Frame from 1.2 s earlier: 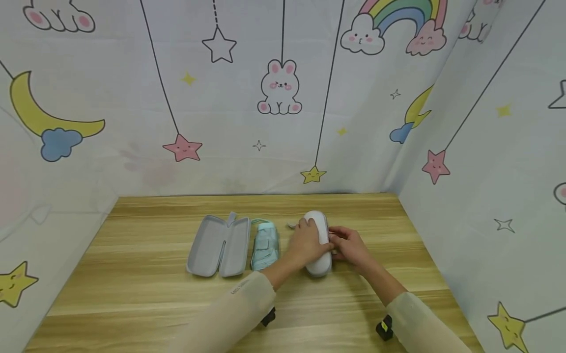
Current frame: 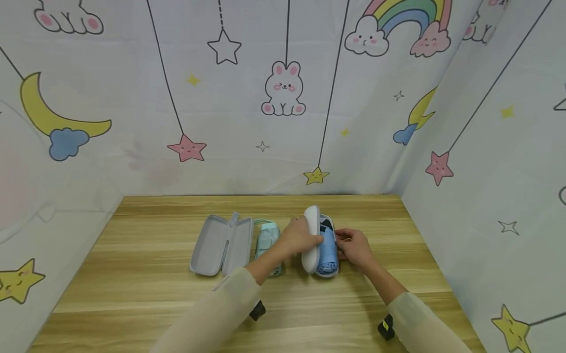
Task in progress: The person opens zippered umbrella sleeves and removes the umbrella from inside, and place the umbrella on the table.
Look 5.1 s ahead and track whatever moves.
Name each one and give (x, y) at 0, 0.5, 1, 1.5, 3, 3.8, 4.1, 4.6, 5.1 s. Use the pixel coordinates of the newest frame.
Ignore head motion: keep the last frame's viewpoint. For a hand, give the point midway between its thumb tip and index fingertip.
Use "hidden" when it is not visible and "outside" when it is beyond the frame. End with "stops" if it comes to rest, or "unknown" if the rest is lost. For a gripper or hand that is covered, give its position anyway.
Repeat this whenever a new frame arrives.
left hand: (309, 231) (306, 228) (301, 229) (294, 224) (288, 227) stops

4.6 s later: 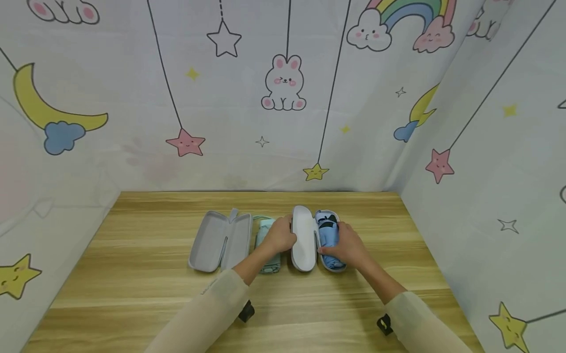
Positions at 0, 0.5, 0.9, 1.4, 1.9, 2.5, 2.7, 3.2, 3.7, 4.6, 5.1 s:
blue folded umbrella with black pattern: (330, 240) (329, 240) (328, 240) (329, 236) (331, 230) (334, 228) (336, 227) (341, 225) (348, 225) (357, 225) (363, 228)
right hand: (323, 235) (323, 236) (322, 234) (323, 231) (326, 225) (329, 222) (330, 221) (336, 219) (343, 219) (352, 220) (357, 222)

